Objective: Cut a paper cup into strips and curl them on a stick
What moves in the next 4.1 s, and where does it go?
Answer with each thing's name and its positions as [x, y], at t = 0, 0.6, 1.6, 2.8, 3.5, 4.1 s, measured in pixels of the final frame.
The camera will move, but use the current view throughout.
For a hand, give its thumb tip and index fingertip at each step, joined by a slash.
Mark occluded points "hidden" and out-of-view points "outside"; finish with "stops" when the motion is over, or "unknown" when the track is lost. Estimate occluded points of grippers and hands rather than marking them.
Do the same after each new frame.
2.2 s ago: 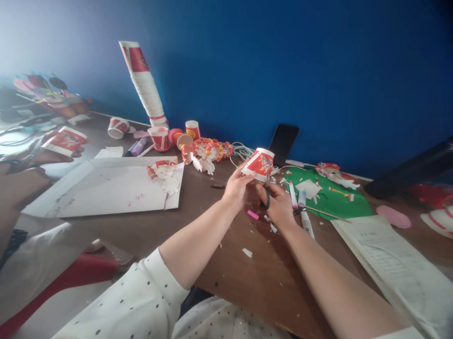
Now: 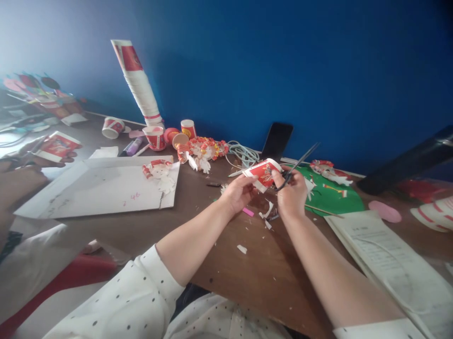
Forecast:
red and white paper cup: [263, 174] [256, 173] stops
black-handled scissors: [292, 170] [286, 171] [282, 174] stops
right hand: [274, 170]/[281, 167] [269, 175]/[274, 169] [266, 176]/[269, 171] stops

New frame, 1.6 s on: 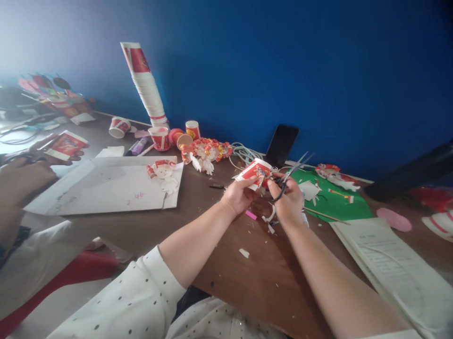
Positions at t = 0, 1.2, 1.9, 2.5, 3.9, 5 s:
red and white paper cup: [256, 174] [255, 174] [256, 174] [257, 176] [254, 177] [205, 140]
black-handled scissors: [287, 178] [284, 178] [285, 179] [284, 180] hidden [338, 215]
left hand: [259, 177]/[259, 172] [258, 176]/[259, 171] [257, 179]/[259, 171] [255, 174]/[261, 171] [253, 176]/[255, 170] [200, 142]/[200, 134]

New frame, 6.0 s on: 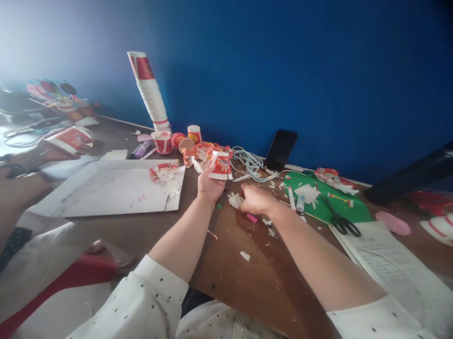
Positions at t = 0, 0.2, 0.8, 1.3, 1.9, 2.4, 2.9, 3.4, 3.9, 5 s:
red and white paper cup: [221, 166] [222, 166] [235, 172] [242, 171] [246, 171] [245, 172] [244, 171] [245, 174] [246, 174] [254, 177]
white fringed paper cutout: [234, 200] [236, 201] [250, 194] [245, 186] [247, 184] [247, 180] [241, 170] [243, 174] [244, 175] [253, 183]
left hand: [216, 166]/[216, 156] [218, 166]/[219, 157] [231, 171]/[234, 164] [241, 174]/[246, 170] [247, 176]/[251, 170] [249, 177]/[250, 169] [242, 172]/[244, 166] [245, 174]/[248, 168] [245, 174]/[247, 168] [251, 177]/[254, 174]
right hand: [243, 209]/[242, 196] [244, 209]/[243, 195] [261, 196]/[257, 195] [256, 183]/[248, 169] [260, 175]/[249, 161] [259, 172]/[255, 154] [248, 181]/[250, 181] [250, 178]/[254, 178] [264, 172]/[260, 180] [259, 176]/[264, 173]

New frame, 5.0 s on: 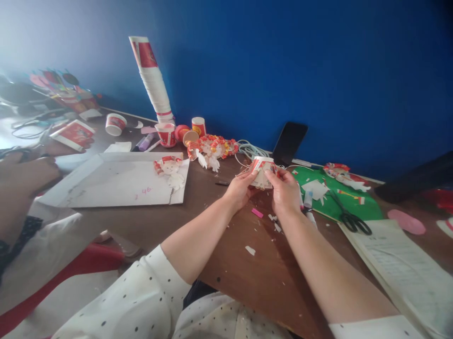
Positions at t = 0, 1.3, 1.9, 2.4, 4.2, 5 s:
right hand: [267, 170]/[272, 168] [264, 183]/[264, 172] stops

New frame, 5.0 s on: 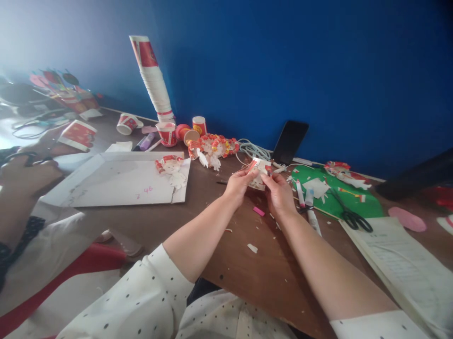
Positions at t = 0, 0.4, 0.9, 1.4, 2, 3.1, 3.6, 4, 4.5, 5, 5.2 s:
black-handled scissors: [348, 214] [348, 214] [348, 214] hidden hidden hidden [352, 216] [335, 204] [299, 181] [280, 197] [287, 208]
white fringed paper cutout: [258, 175] [262, 173] [273, 170] [316, 185] [319, 190] [328, 201] stops
left hand: [261, 170]/[260, 171] [255, 165]/[259, 169] [253, 165]/[255, 167] [256, 165]/[256, 162] [255, 166]/[255, 162] [258, 168]/[259, 163] [256, 167]/[258, 160] [258, 167]/[261, 162] [258, 168]/[261, 162] [263, 173]/[265, 166] [265, 174]/[268, 167]
right hand: [263, 175]/[264, 173] [266, 173]/[270, 168] [281, 166]/[281, 167] [317, 175]/[319, 175] [325, 199]/[326, 201] unknown

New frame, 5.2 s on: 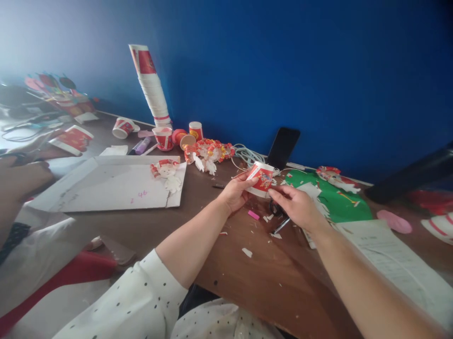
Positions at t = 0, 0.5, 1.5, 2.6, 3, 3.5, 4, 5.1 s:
red and white paper cup: [261, 179] [260, 180] [266, 181] [264, 191] [281, 187] [272, 192] [268, 196] [264, 198]
left hand: [259, 179]/[262, 171] [260, 180]/[263, 172] [272, 192]/[272, 183] [258, 175]/[258, 177] [266, 211]/[263, 210] [225, 183]/[226, 184] [257, 196]/[268, 178] [259, 193]/[270, 183]
right hand: [272, 191]/[269, 191] [290, 181]/[292, 185] [284, 178]/[286, 179] [273, 176]/[268, 176] [289, 176]/[289, 169] [281, 182]/[281, 173] [277, 186]/[276, 177] [274, 185]/[273, 183]

